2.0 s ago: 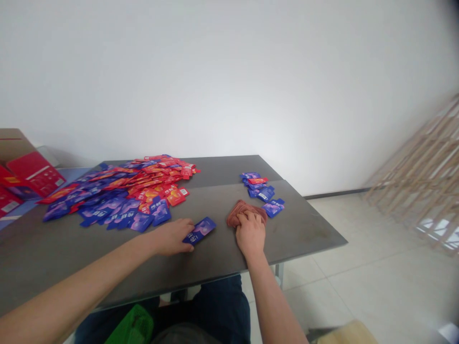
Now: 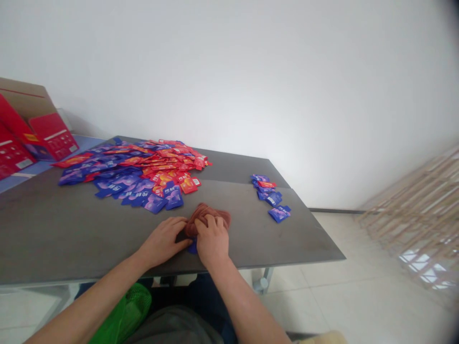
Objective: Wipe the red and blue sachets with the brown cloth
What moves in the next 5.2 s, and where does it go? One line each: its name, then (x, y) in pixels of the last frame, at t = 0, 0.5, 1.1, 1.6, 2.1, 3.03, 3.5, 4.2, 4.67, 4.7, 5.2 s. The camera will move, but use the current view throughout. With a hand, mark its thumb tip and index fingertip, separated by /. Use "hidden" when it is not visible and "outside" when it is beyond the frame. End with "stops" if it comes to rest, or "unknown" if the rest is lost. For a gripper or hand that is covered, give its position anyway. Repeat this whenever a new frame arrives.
brown cloth: (207, 219) (223, 207) (211, 213) (198, 221) (202, 225) (237, 200) (217, 209) (216, 231) (214, 242) stops
blue sachet: (193, 246) (200, 230) (200, 235) (198, 242) (207, 229) (221, 210) (237, 203) (234, 206) (234, 206) (234, 206) hidden
left hand: (189, 241)/(192, 231) (193, 243)/(193, 232) (193, 243)/(193, 232) (192, 243)/(193, 234) (192, 243)/(193, 233) (191, 241)/(191, 231) (191, 241)/(191, 231) (188, 244)/(192, 233) (190, 226)/(194, 222) (197, 222)/(201, 217) unknown
right hand: (200, 229)/(197, 223) (217, 214)/(212, 210) (213, 221)/(207, 219) (206, 225)/(200, 224) (204, 230)/(198, 229) (234, 206)/(229, 204) (212, 217)/(210, 217) (218, 246)/(206, 239) (205, 255)/(204, 252) stops

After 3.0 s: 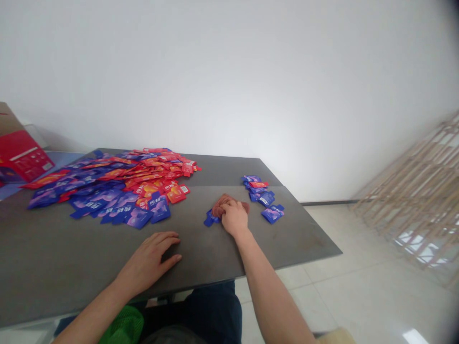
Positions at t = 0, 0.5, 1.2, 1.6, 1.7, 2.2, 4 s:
brown cloth: (228, 204) (207, 217) (207, 241) (205, 253) (206, 252) (204, 252) (200, 246)
blue sachet: (212, 217) (228, 208) (225, 211) (225, 211) (225, 211) hidden (258, 194)
left hand: (181, 255)/(181, 243) (180, 255)/(181, 244) (178, 258)/(182, 246) (178, 238)/(184, 233) (185, 233)/(190, 227) unknown
right hand: (225, 211)/(220, 210) (202, 226)/(201, 226) (209, 257)/(196, 251) (196, 269)/(195, 266) (195, 269)/(195, 266) (195, 271)/(195, 268) (191, 270)/(188, 267)

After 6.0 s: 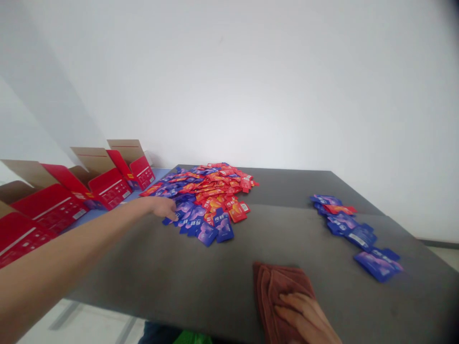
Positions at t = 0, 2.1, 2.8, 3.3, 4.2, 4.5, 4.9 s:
brown cloth: hidden (282, 296) (287, 260) (256, 247) (266, 228) (282, 211) (273, 240)
blue sachet: (172, 216) hidden (253, 252) (256, 247) (262, 238) (271, 230) (255, 265)

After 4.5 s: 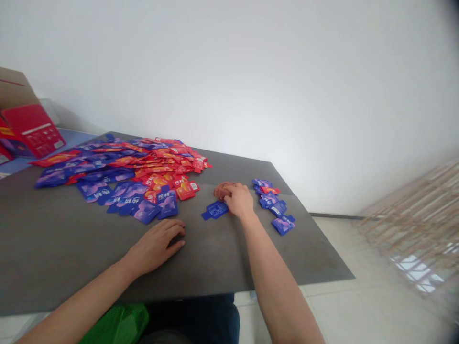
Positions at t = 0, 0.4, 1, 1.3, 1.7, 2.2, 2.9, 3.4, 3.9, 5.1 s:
brown cloth: (227, 192) (216, 217) (209, 226) (222, 215) (233, 221) (241, 222) (245, 230) (245, 229) (245, 229) (227, 238)
blue sachet: (216, 209) (197, 240) (193, 249) (203, 240) (203, 241) (204, 239) (204, 237) (204, 232) (203, 212) (202, 240)
left hand: (183, 243)/(184, 239) (182, 244)/(185, 240) (189, 249)/(190, 235) (188, 248)/(191, 240) (188, 246)/(192, 240) (185, 246)/(191, 239) (197, 254)/(201, 235) (194, 238)/(205, 234) (204, 211)/(198, 215) (194, 253)/(193, 247)
right hand: (226, 200)/(221, 196) (210, 230)/(208, 224) (201, 241)/(197, 235) (219, 226)/(216, 220) (226, 229)/(223, 226) (239, 231)/(236, 224) (234, 238)/(233, 233) (235, 238)/(233, 227) (236, 239)/(234, 228) (204, 250)/(215, 242)

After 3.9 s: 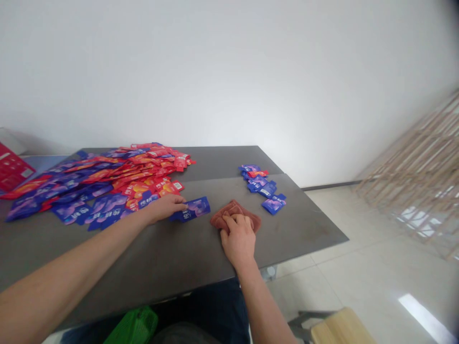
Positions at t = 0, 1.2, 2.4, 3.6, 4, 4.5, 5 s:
brown cloth: (235, 217) (216, 229) (196, 222) (194, 221) (199, 220) (202, 212) (224, 204)
blue sachet: (191, 209) (193, 236) (178, 248) hidden (181, 240) (186, 229) (194, 214)
left hand: (190, 208)/(186, 213) (185, 251)/(184, 245) (173, 255)/(176, 243) (176, 246)/(173, 249) stops
right hand: (226, 228)/(223, 218) (195, 246)/(205, 236) (183, 241)/(185, 235) (186, 223)/(188, 223) (189, 221)/(190, 220) (196, 213)/(198, 214) (213, 196)/(214, 197)

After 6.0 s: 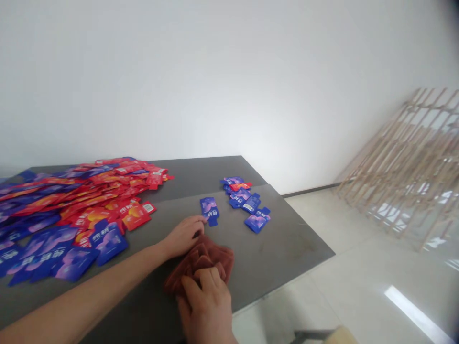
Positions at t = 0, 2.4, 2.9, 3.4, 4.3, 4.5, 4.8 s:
brown cloth: (201, 267) hidden hidden (206, 266) (183, 253) (155, 264) (165, 257)
blue sachet: (209, 210) (220, 196) stops
red sachet: hidden (87, 198) (76, 195) (124, 213) (124, 270) (113, 281) (120, 276)
left hand: (201, 236)/(200, 239) (76, 207)/(79, 206) (70, 201)/(64, 200) (113, 220)/(110, 225) (128, 255)/(135, 253) (145, 250)/(148, 250) (127, 265)/(143, 257)

